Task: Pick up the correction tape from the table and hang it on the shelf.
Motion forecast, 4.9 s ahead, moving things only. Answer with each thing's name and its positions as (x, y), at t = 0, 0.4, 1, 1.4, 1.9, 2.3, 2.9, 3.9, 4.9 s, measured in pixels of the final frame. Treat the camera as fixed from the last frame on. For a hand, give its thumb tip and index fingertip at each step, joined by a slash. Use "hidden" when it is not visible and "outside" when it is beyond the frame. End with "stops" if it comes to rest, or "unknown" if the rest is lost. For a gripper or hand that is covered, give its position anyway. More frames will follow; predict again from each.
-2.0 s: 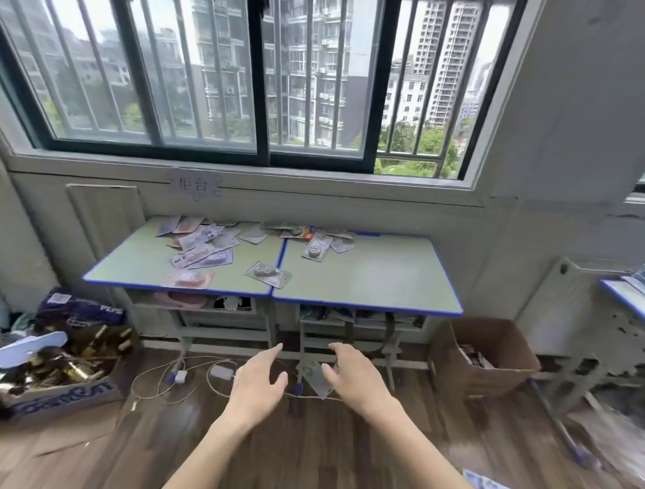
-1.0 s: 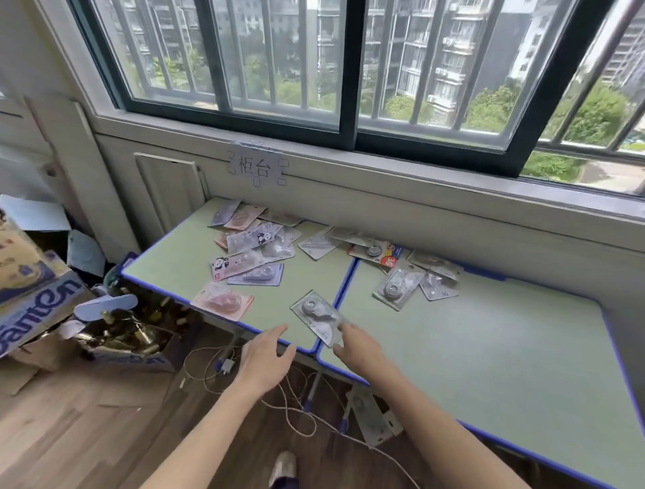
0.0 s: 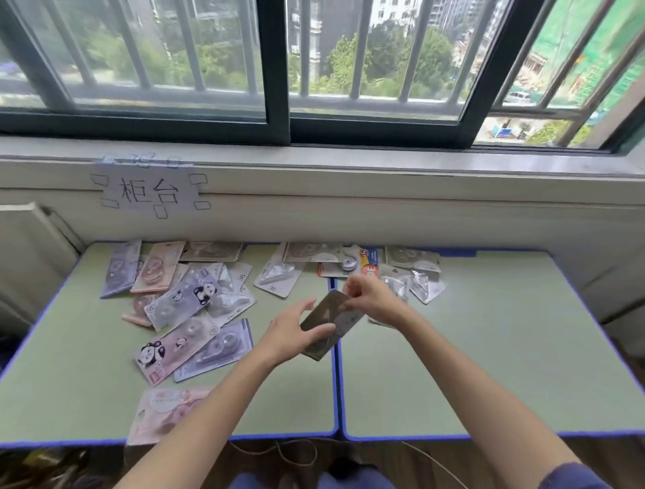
beige correction tape pack: (331, 324) (330, 288) (312, 282) (312, 273) (271, 272) (269, 277) (346, 262) outside hidden
beige correction tape pack: (394, 293) (394, 293) (391, 308) (342, 264) (298, 273) (297, 278) (372, 273) outside hidden
blue and red correction tape pack: (351, 262) (351, 262) (351, 262) (351, 262) (351, 262) (354, 260) (438, 293) outside hidden
left hand: (332, 328)/(320, 305) (329, 299)/(328, 287) (317, 283)/(311, 275) (323, 267)/(319, 266) (311, 273)/(285, 275) (308, 279)/(283, 280) (374, 283)/(364, 272) outside unknown
right hand: (340, 309)/(345, 299) (370, 270)/(383, 269) (386, 311)/(398, 310) (345, 273)/(340, 265) (354, 270)/(357, 274) (364, 268)/(364, 273) (470, 280)/(465, 275) outside unknown

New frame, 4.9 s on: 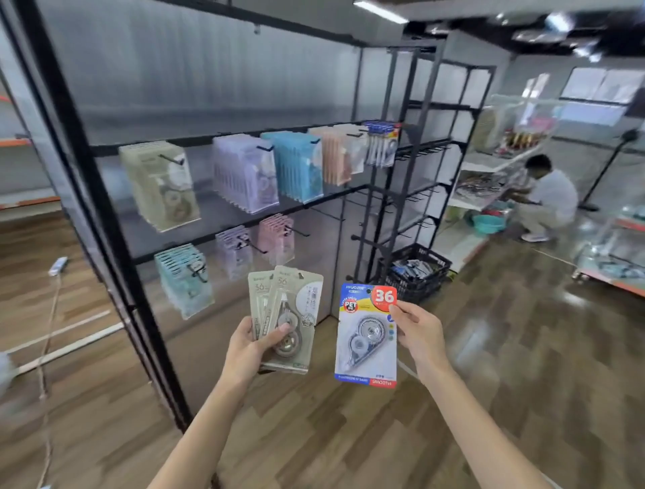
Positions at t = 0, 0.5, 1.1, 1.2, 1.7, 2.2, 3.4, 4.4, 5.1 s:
beige correction tape pack: (261, 313) (315, 230) (337, 204) (341, 200) (355, 194) (353, 197) (319, 218) (176, 309) (176, 290)
beige correction tape pack: (292, 320) (338, 233) (360, 204) (364, 199) (380, 190) (380, 189) (350, 201) (200, 197) (195, 194)
blue and red correction tape pack: (367, 335) (390, 239) (406, 185) (410, 174) (415, 145) (408, 145) (417, 138) hidden hidden
left hand: (289, 331)/(277, 320) (335, 239)/(327, 233) (357, 210)/(348, 206) (362, 205)/(352, 202) (379, 196)/(370, 193) (379, 196)/(369, 194) (341, 206)/(332, 212) (189, 291)/(187, 302) (193, 276)/(192, 277)
right hand: (391, 308)/(388, 304) (408, 223)/(406, 222) (419, 170)/(416, 171) (422, 159)/(418, 160) (420, 132)/(417, 133) (409, 135)/(405, 136) (345, 186)/(346, 188) (197, 164)/(191, 167) (192, 166)/(190, 171)

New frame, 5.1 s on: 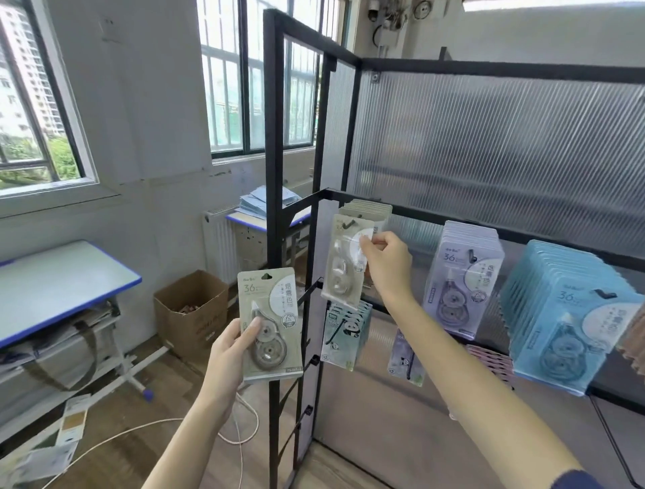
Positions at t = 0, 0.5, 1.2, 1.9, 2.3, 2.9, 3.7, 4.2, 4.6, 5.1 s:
beige correction tape pack: (270, 324) (299, 311) (333, 274) (342, 270) (349, 253) (352, 252) hidden hidden hidden hidden
beige correction tape pack: (348, 261) (357, 246) hidden hidden hidden hidden hidden hidden hidden hidden
left hand: (259, 322)/(267, 323) (291, 309)/(297, 310) (269, 255)/(266, 230) (276, 268)/(266, 231) (273, 278)/(267, 242) (171, 378)/(163, 349) outside outside outside outside
right hand: (365, 236)/(366, 240) (349, 263)/(346, 267) (357, 243)/(352, 246) (362, 234)/(363, 238) (370, 240)/(375, 257) (206, 360)/(205, 342) outside outside outside outside

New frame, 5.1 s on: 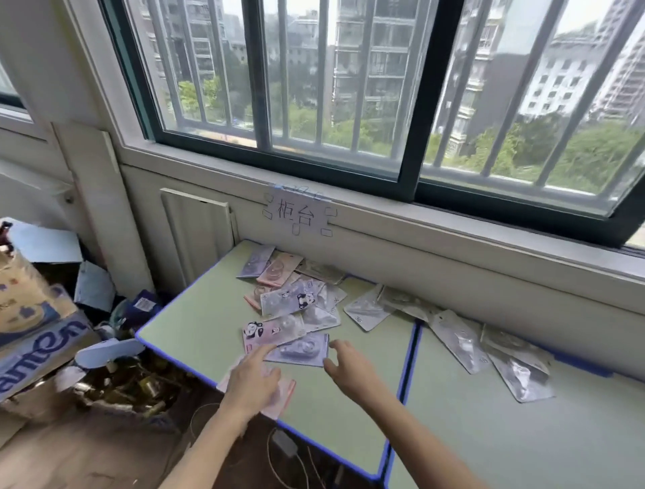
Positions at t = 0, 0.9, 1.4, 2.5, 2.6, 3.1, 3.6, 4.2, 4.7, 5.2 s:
purple panda correction tape pack: (289, 299) (294, 281) (255, 274) (260, 275) (259, 271) (224, 270) (223, 266) (325, 276) (569, 467) hidden
pink panda correction tape pack: (274, 332) (274, 332) (274, 332) (286, 271) (282, 268) (244, 271) (242, 268) (341, 288) outside hidden
beige correction tape pack: hidden hidden (290, 287) hidden hidden (298, 293) (304, 295) (397, 321) outside hidden
left hand: (275, 371)/(274, 347) (272, 282)/(269, 267) (252, 274)/(251, 274) (267, 267)/(265, 281) (275, 266)/(270, 276) (243, 275)/(238, 277) (240, 268)/(238, 274) (339, 289)/(336, 290) outside unknown
right hand: (326, 358)/(331, 344) (313, 269)/(311, 268) (295, 275)/(296, 273) (287, 271)/(300, 271) (280, 265)/(297, 266) (300, 280)/(319, 290) (299, 294)/(314, 302) (386, 328)/(391, 329) outside unknown

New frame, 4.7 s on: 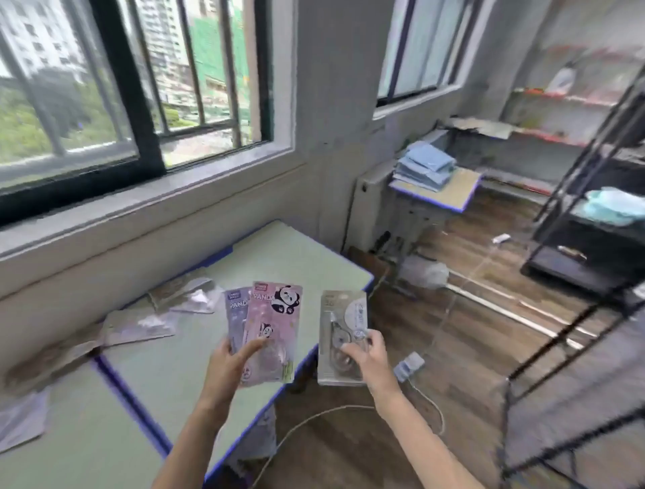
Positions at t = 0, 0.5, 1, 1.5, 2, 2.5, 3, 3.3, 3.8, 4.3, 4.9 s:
purple panda correction tape pack: (238, 321) (481, 304) outside outside outside outside outside outside outside outside outside
pink panda correction tape pack: (272, 333) (516, 330) outside outside outside outside outside outside outside outside outside
beige correction tape pack: (343, 338) (575, 394) outside outside hidden outside outside outside outside outside outside
left hand: (267, 346)/(264, 335) (501, 335)/(493, 324) outside outside outside outside outside outside outside outside outside
right hand: (342, 348)/(351, 335) (568, 403)/(584, 401) outside outside unknown

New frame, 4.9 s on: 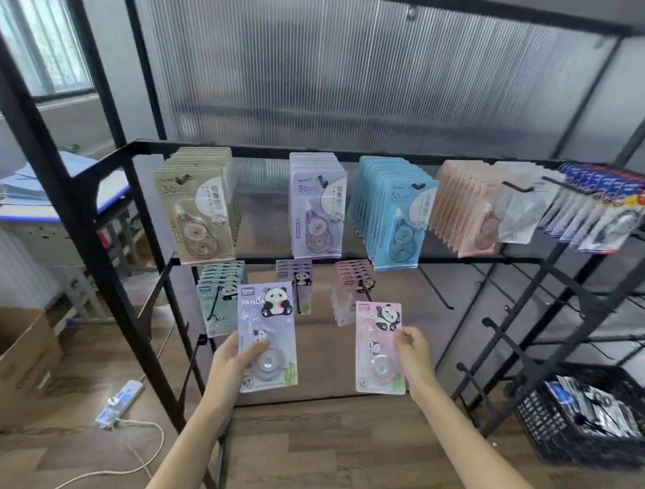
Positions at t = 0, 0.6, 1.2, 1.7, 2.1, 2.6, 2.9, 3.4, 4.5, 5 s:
purple panda correction tape pack: (267, 336) (270, 337) (262, 340) (285, 354) (294, 353) (298, 355) (296, 328) (291, 294) hidden hidden
pink panda correction tape pack: (380, 347) (367, 318) (356, 301) (356, 301) (356, 301) (356, 301) (356, 301) (356, 301) hidden hidden
left hand: (272, 343)/(270, 330) (275, 344)/(273, 336) (263, 349)/(264, 338) (218, 329)/(208, 306) (130, 293)/(83, 256) (131, 297)/(85, 257) (133, 299)/(86, 257) (128, 323)/(97, 280) outside unknown
right hand: (398, 333)/(393, 333) (380, 307)/(380, 311) (323, 334)/(318, 338) (303, 327)/(300, 331) (311, 328)/(308, 334) (315, 325)/(315, 329) (312, 307)/(311, 312) (307, 303)/(306, 317) outside unknown

